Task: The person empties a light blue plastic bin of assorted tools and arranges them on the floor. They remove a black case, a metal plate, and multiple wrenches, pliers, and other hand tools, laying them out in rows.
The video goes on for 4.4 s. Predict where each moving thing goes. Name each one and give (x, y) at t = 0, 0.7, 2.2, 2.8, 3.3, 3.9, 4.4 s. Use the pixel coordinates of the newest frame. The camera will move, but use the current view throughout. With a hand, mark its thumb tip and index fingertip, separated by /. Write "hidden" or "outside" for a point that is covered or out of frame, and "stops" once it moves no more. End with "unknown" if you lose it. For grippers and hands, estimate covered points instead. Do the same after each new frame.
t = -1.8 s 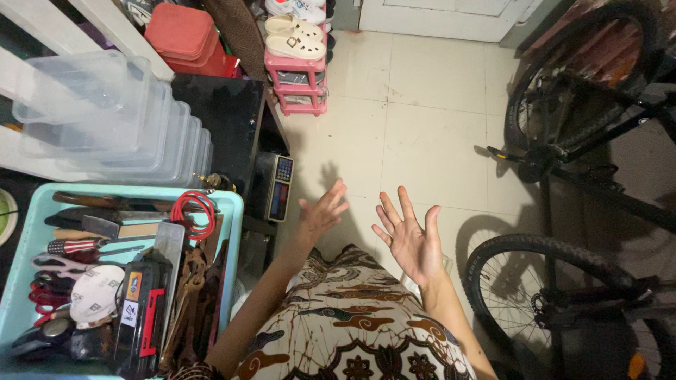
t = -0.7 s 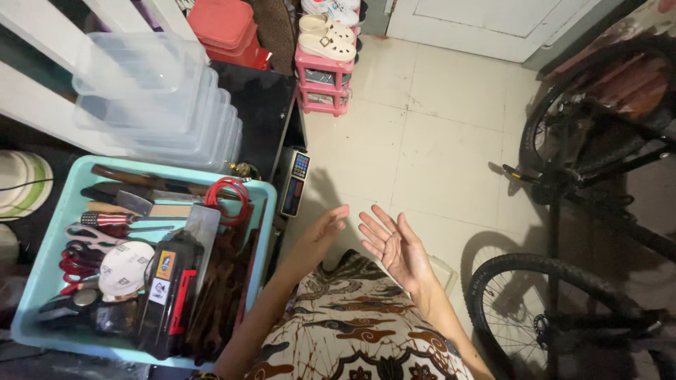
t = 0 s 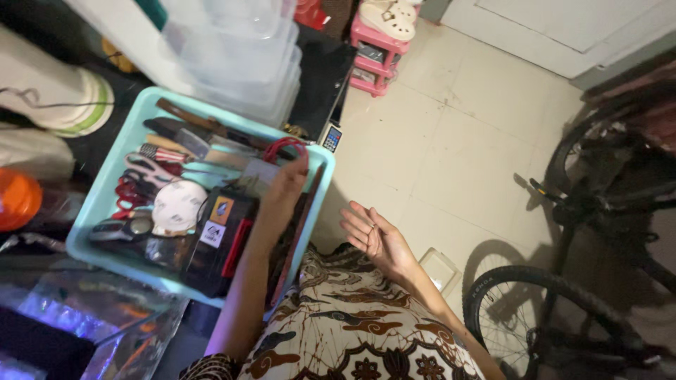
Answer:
light blue plastic tool bin: (204, 201) (204, 201) (274, 199) (361, 196) (428, 204) (429, 185) (425, 155)
left hand: (298, 178)/(304, 161) (155, 140)/(129, 136) (205, 143)/(190, 152) (298, 125)/(282, 128) (357, 127)/(341, 131) (361, 124)/(345, 128) (363, 117)/(346, 123)
right hand: (374, 209)/(350, 205) (326, 227)/(315, 227) (388, 199)/(383, 206) (449, 233)/(438, 241) (488, 251)/(475, 262) (478, 237)/(464, 237) (469, 203)/(460, 199)

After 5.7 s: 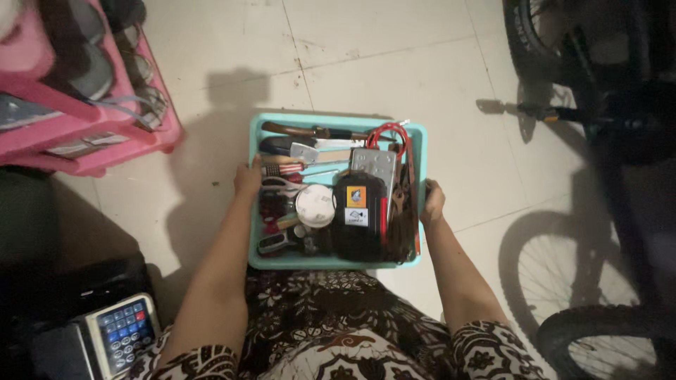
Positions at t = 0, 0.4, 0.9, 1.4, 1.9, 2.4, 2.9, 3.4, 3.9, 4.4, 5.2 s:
light blue plastic tool bin: (338, 191) (331, 192) (333, 192) (331, 190) (331, 189) (322, 167) (323, 151) (322, 155) (328, 150) (327, 146) (287, 157)
black case with red latches and stickers: (360, 216) (360, 216) (360, 216) (360, 216) (360, 216) (360, 216) (360, 216) (360, 216) (348, 171) (343, 167) (369, 170)
left hand: (259, 153)/(250, 165) (251, 155)/(240, 161) (251, 167)/(241, 155) (250, 162)/(244, 150) (242, 163)/(235, 153) (226, 202)/(220, 189) (230, 195)/(230, 190) (221, 195)/(229, 193) (251, 205)/(226, 177) (238, 185)/(234, 180) (186, 186)/(181, 186)
right hand: (430, 177)/(418, 178) (422, 184)/(412, 186) (411, 188)/(408, 190) (411, 189)/(410, 190) (415, 191)/(418, 189) (400, 188)/(406, 189) (398, 201)/(401, 204) (394, 198)/(398, 198) (352, 194)/(379, 189) (344, 186)/(369, 181) (382, 186)/(394, 184)

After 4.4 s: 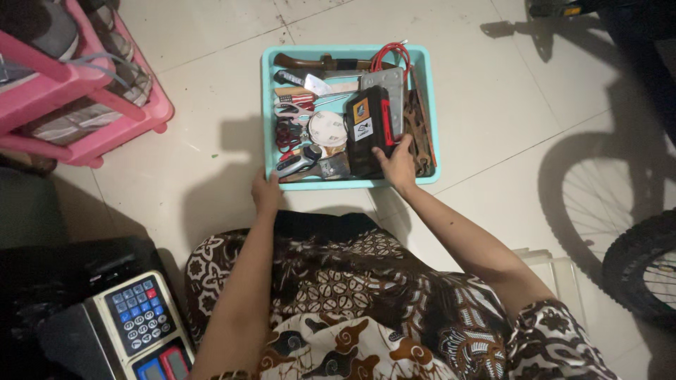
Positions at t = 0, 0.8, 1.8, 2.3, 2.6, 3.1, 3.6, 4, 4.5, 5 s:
light blue plastic tool bin: (351, 117) (315, 140) (304, 144) (307, 146) (306, 144) (300, 139) (296, 146) (290, 154) (304, 153) (304, 153)
black case with red latches and stickers: (370, 130) (401, 132) (444, 143) (441, 138) (431, 124) (412, 101) (427, 115) (427, 115) (427, 115) (442, 115)
left hand: (274, 175)/(270, 171) (229, 185)/(225, 187) (223, 194)/(210, 195) (220, 191)/(208, 190) (220, 193)/(209, 190) (218, 194)/(208, 192) (216, 195)/(208, 194) (214, 204)/(208, 201) (214, 210)/(191, 207) (240, 205)/(204, 202)
right hand: (375, 150)/(400, 139) (414, 139)/(428, 134) (479, 147)/(476, 148) (473, 145)/(465, 144) (460, 134)/(444, 128) (427, 133)/(438, 129) (397, 151)/(388, 149) (394, 149)/(388, 144) (404, 138)/(404, 129) (446, 138)/(466, 119)

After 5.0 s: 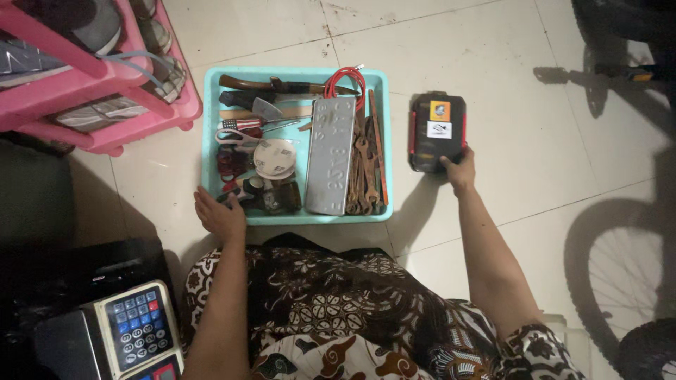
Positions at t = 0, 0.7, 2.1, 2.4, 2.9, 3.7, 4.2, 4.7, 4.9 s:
black case with red latches and stickers: (437, 131) (399, 99) stops
metal license plate: (330, 155) (330, 155) (298, 107) (313, 103) (353, 95) (453, 110) (443, 110) (437, 105) (437, 105)
left hand: (233, 196)/(198, 188) (280, 185)/(264, 159) (293, 151)/(284, 136) (309, 147)/(298, 130) (378, 146)/(360, 115) (341, 213)/(357, 185) stops
right hand: (442, 158)/(463, 142) (379, 125)/(378, 107) (364, 160)/(364, 153) (346, 162)/(358, 140) (385, 146)/(389, 129) (454, 142)/(452, 135) (441, 143)/(429, 145) (411, 140)/(402, 144) (398, 136)/(390, 136)

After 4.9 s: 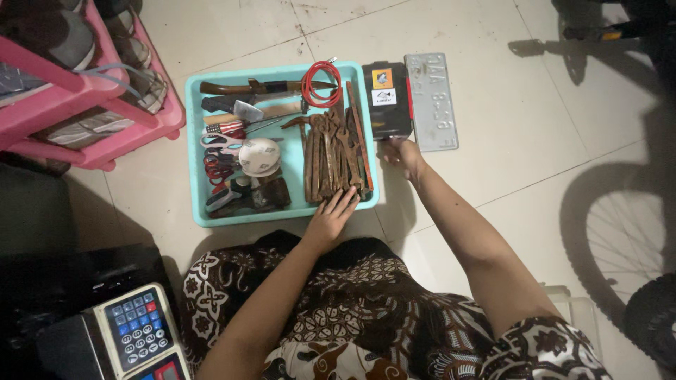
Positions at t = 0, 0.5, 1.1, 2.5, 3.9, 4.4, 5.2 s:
rusty open-end wrench: hidden (351, 159) (351, 159) (359, 156) (386, 169) (387, 170) (374, 170)
left hand: (340, 222)/(357, 197) (339, 225)/(358, 201) (339, 230)/(359, 207) (320, 216)/(315, 203) (319, 218)/(312, 210) (323, 219)/(318, 208) (327, 219)/(317, 208)
right hand: (395, 138)/(387, 139) (429, 156)/(450, 149) (408, 149)/(413, 140) (370, 174)/(374, 166) (397, 186)/(405, 180) (401, 184)/(405, 181) (358, 182)/(357, 173)

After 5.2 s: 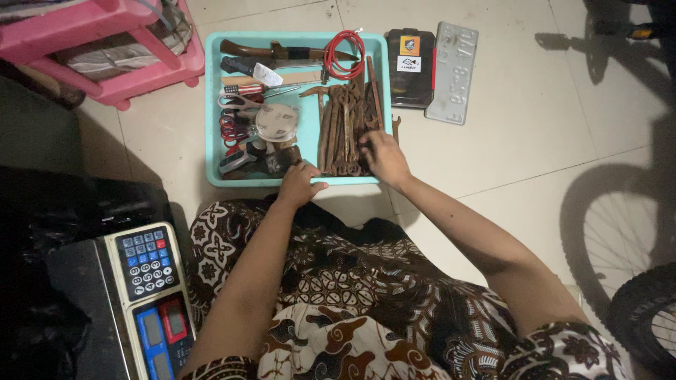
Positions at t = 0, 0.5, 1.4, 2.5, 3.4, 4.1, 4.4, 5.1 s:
rusty ring wrench: hidden (349, 129) (344, 122) (410, 138) stops
right hand: (365, 151)/(365, 142) (346, 136)/(346, 118) (343, 122)/(359, 113) (412, 131)/(419, 130) (402, 143)/(411, 139) (400, 144)/(408, 140) (386, 124)/(393, 119) (341, 159)/(326, 146)

